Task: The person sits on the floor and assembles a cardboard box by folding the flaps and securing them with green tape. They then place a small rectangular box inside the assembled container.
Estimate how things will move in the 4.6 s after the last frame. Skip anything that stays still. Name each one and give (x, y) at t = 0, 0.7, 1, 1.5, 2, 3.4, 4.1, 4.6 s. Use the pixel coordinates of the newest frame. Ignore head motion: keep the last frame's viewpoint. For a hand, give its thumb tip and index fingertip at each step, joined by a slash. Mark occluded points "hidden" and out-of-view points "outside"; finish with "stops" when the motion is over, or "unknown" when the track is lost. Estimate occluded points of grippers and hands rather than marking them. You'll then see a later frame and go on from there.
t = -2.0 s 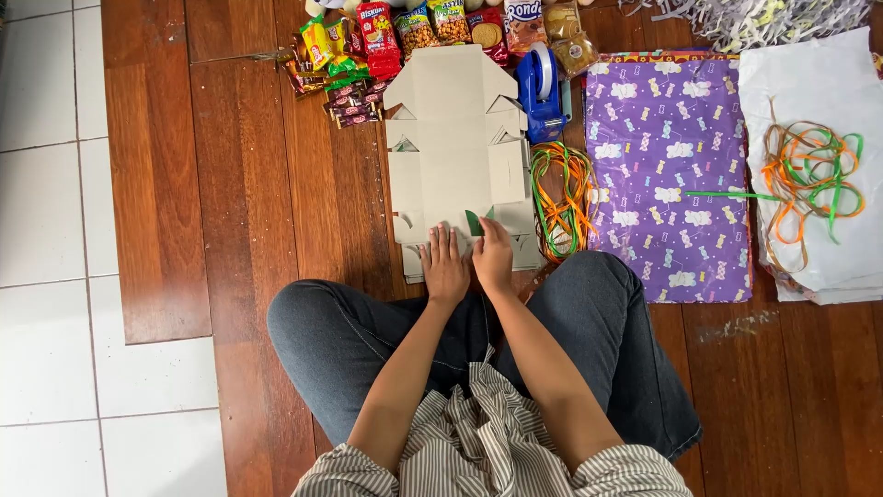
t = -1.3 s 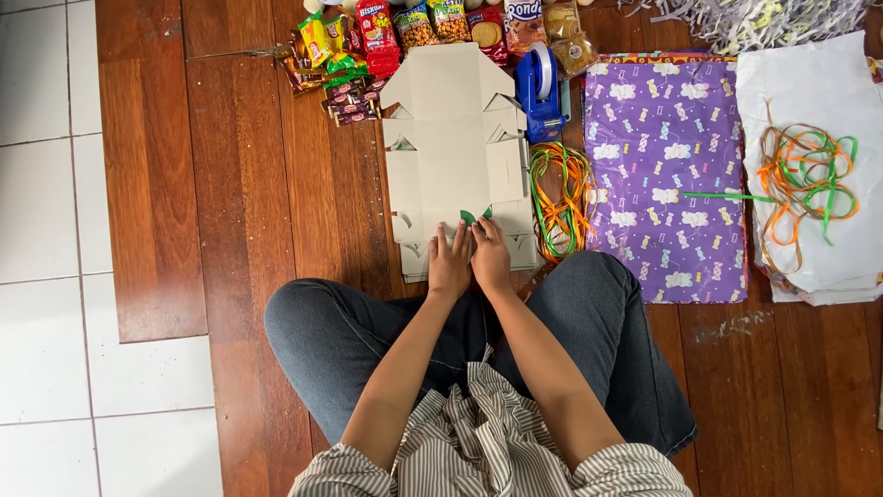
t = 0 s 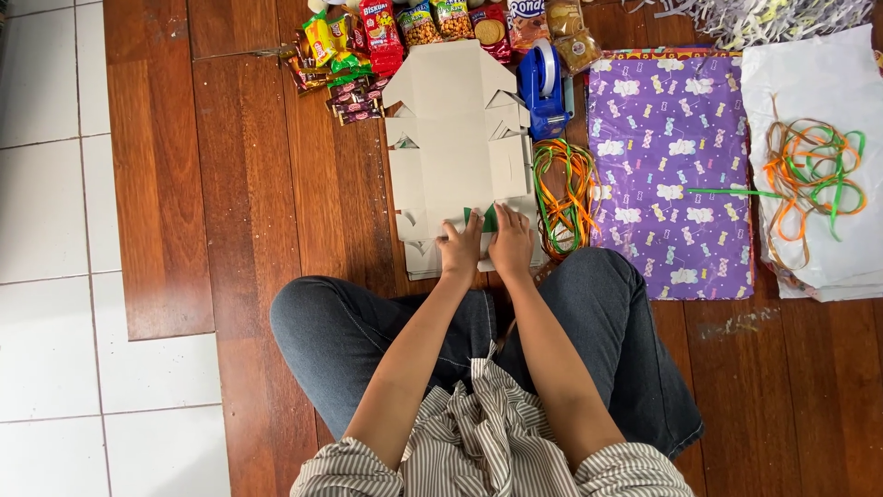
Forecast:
left hand: (469, 251)/(479, 217) (479, 253)/(479, 214) (479, 254)/(479, 215) (471, 254)/(478, 216) (470, 255)/(476, 217) (470, 249)/(478, 212) (422, 233)/(398, 217) (461, 243)/(461, 222)
right hand: (497, 235)/(495, 206) (495, 245)/(489, 228) (498, 229)/(488, 207) (481, 248)/(486, 214) (489, 229)/(484, 219) (482, 244)/(485, 212) (482, 228)/(482, 210) (475, 235)/(472, 208)

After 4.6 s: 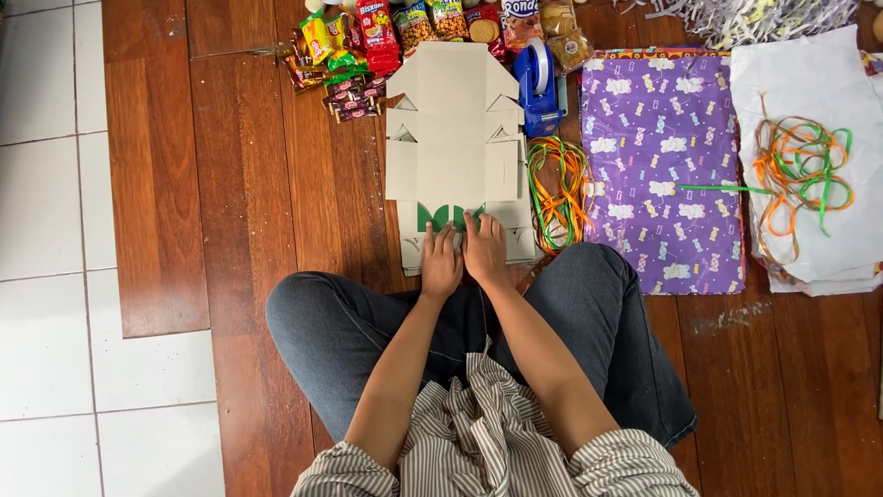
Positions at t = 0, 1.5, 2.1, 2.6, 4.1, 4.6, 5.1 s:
flat cardboard box blank with green printed flaps: (451, 157) (446, 163) (446, 163) (444, 164) (449, 168) (451, 176) (447, 179)
left hand: (455, 248)/(455, 228) (444, 246)/(431, 225) (440, 236)/(423, 214) (443, 248)/(432, 237) (424, 245)/(426, 219) (428, 230)/(420, 228) (429, 237)/(425, 231)
right hand: (469, 241)/(466, 214) (446, 245)/(441, 222) (446, 248)/(442, 223) (446, 247)/(442, 223) (489, 239)/(472, 211) (486, 229)/(486, 207) (475, 231)/(468, 223)

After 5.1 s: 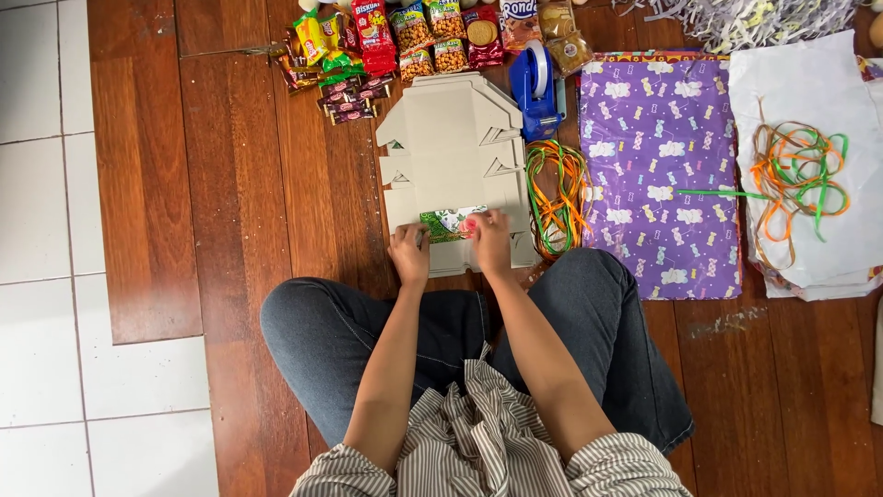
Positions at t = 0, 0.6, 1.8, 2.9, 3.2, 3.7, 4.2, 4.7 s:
right hand: (476, 228)/(469, 220) (434, 240)/(469, 211) (432, 242)/(466, 218) (476, 234)/(480, 220) (479, 233)/(482, 222) (431, 239)/(476, 205) (468, 226)/(475, 201) (474, 229)/(489, 211)

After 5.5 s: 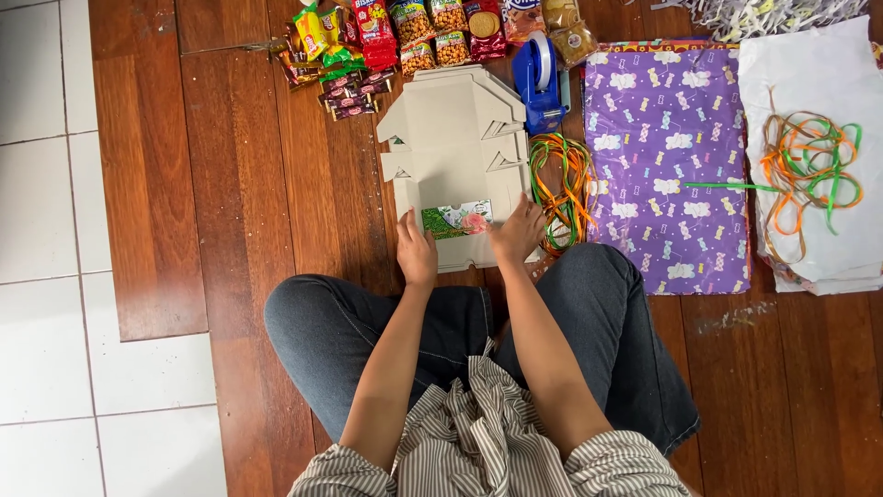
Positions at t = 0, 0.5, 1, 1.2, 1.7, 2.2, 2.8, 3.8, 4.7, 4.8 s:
left hand: (427, 232)/(410, 208) (454, 243)/(450, 215) (451, 242)/(448, 213) (450, 240)/(449, 212) (460, 232)/(464, 205) (470, 235)/(480, 204) (468, 239)/(481, 213) (466, 245)/(475, 201) (475, 236)/(472, 205) (476, 239)/(472, 205)
right hand: (486, 225)/(523, 196) (481, 222)/(489, 188) (483, 221)/(485, 185) (489, 218)/(498, 183) (491, 217)/(499, 186) (491, 217)/(493, 185) (486, 221)/(480, 188) (482, 224)/(475, 201) (478, 203)/(485, 176) (482, 208)/(485, 183)

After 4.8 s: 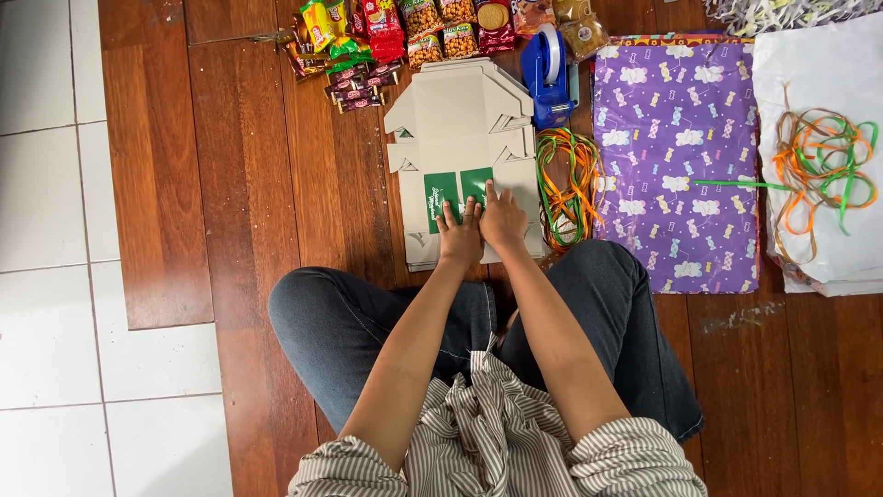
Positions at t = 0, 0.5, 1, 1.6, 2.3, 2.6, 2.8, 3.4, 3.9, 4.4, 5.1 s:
right hand: (487, 208)/(491, 183) (498, 240)/(493, 222) (495, 210)/(487, 185) (490, 221)/(491, 194) (496, 239)/(496, 224) (491, 212)/(490, 173) (487, 217)/(485, 183) (491, 249)/(496, 212) (491, 251)/(497, 225) (490, 215)/(487, 170) (492, 233)/(488, 204)

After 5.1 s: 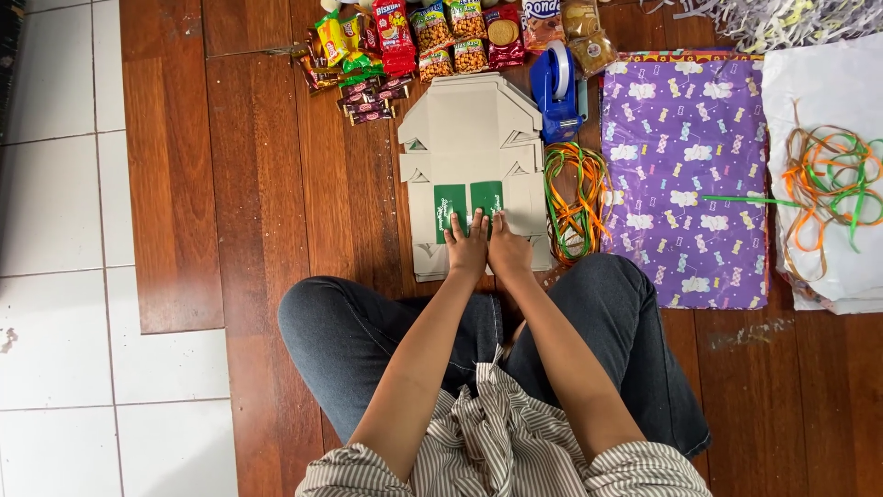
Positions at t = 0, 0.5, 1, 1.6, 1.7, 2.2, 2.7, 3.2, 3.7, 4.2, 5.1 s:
left hand: (476, 250)/(484, 218) (486, 247)/(485, 218) (479, 248)/(485, 217) (482, 251)/(484, 218) (480, 251)/(485, 219) (478, 250)/(488, 219) (476, 257)/(486, 222) (456, 248)/(457, 224) (459, 232)/(456, 209) (468, 232)/(454, 209) (466, 219)/(452, 201)
right hand: (502, 244)/(498, 215) (499, 268)/(500, 240) (497, 233)/(496, 203) (499, 224)/(496, 199) (499, 230)/(495, 206) (494, 251)/(498, 233) (487, 246)/(489, 220) (467, 247)/(458, 223) (468, 245)/(465, 217) stops

